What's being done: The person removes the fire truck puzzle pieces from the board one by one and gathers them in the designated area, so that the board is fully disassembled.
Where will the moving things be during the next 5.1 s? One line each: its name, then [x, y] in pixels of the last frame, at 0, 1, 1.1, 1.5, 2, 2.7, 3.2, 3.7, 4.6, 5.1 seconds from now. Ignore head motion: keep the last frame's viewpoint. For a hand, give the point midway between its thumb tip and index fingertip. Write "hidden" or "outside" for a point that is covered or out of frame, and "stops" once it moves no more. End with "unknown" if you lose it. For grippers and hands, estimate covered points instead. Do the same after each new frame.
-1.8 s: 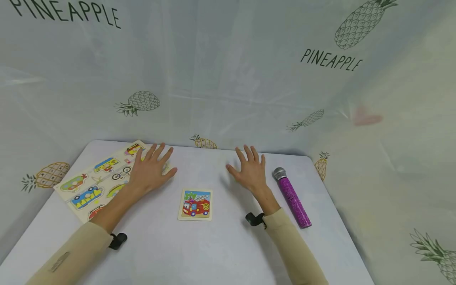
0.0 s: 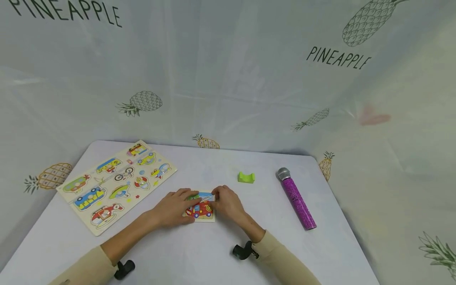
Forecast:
blue sky and ladder puzzle piece: [209, 197] [210, 197] [210, 197] [209, 197] [208, 196] [217, 195] [237, 195] [241, 196] [241, 197] hidden
right hand: [211, 201] [210, 202] [210, 202] [211, 200] [211, 197] [221, 195] [242, 196] [246, 197] [246, 198] [230, 197]

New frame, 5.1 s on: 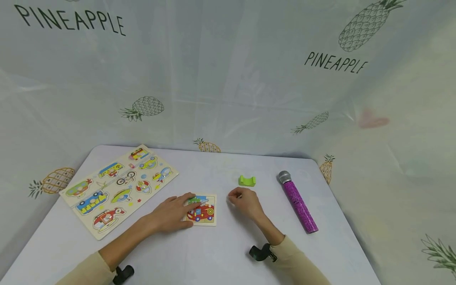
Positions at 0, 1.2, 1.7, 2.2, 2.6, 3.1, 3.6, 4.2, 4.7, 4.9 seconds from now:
right hand: [230, 200] [207, 204] [207, 204] [207, 203] [207, 204] [207, 204] [207, 203] [203, 200] stops

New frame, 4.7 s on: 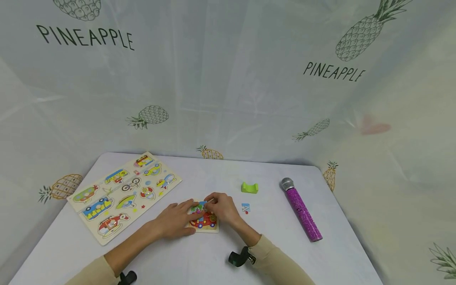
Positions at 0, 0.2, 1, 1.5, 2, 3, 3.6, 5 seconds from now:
blue and green puzzle piece: [202, 205] [202, 205] [224, 200] [234, 203] [233, 206] stops
right hand: [204, 206] [205, 206] [228, 200] [239, 205] [238, 207] [237, 208] [237, 207] [199, 212]

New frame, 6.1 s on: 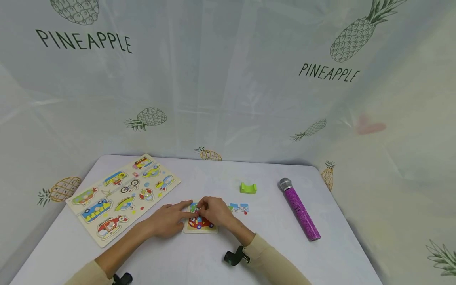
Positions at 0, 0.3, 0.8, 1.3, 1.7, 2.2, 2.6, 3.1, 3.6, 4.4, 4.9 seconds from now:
green tree corner puzzle piece: [193, 207] [194, 207] [193, 207] [194, 206] [204, 203] [219, 203] [221, 206] [221, 206] [222, 207] hidden hidden
right hand: [197, 213] [197, 210] [196, 208] [197, 205] [206, 202] [223, 202] [225, 207] [224, 206] [224, 207] [212, 218] [212, 221]

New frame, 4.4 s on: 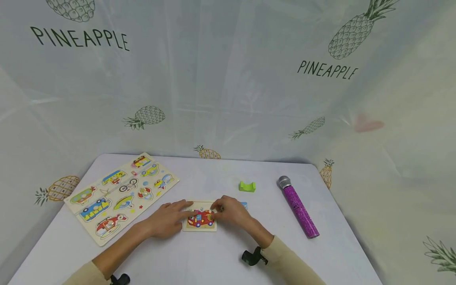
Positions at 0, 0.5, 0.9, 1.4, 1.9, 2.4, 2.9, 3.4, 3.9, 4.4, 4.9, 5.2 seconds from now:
red puzzle piece with yellow hose reel: [210, 216] [210, 216] [210, 216] [210, 216] [210, 215] [219, 211] [240, 215] [243, 216] stops
right hand: [211, 216] [211, 220] [211, 220] [211, 219] [211, 216] [223, 212] [244, 215] [248, 217] stops

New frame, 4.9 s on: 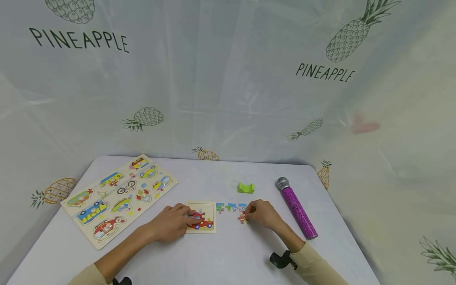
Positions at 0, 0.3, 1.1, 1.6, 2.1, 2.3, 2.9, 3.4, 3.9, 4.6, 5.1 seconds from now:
red puzzle piece with blue window: [200, 218] [200, 218] [200, 218] [200, 218] [199, 218] [199, 218] [199, 218] [200, 216] [205, 212] [215, 211] [226, 213]
right hand: [247, 220] [247, 219] [214, 215] [204, 219] [203, 219] [203, 220] [202, 219] [202, 215] [208, 212] [220, 210] [230, 212]

